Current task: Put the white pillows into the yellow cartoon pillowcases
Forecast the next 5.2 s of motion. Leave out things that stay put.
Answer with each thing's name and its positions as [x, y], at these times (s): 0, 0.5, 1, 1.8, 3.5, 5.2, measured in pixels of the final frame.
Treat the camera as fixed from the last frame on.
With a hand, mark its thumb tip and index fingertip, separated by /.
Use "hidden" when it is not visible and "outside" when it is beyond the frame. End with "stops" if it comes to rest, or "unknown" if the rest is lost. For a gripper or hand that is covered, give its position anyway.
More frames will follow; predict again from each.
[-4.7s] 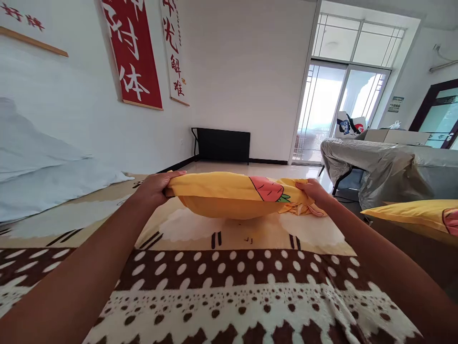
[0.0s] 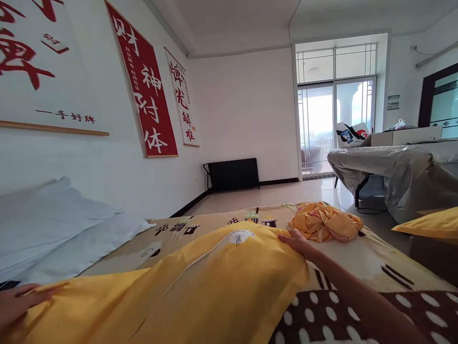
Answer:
yellow cartoon pillowcase with white pillow: hidden hidden [256, 267] [260, 254] [263, 260] [256, 268]

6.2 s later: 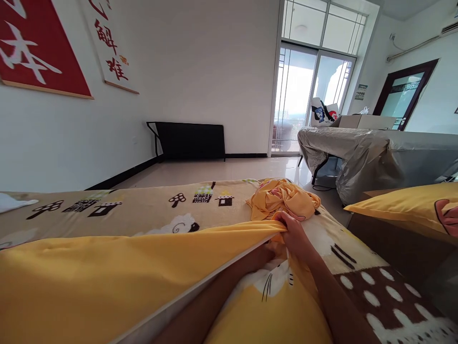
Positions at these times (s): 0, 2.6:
right hand: [284, 233]/[277, 227] [276, 237]/[268, 233]

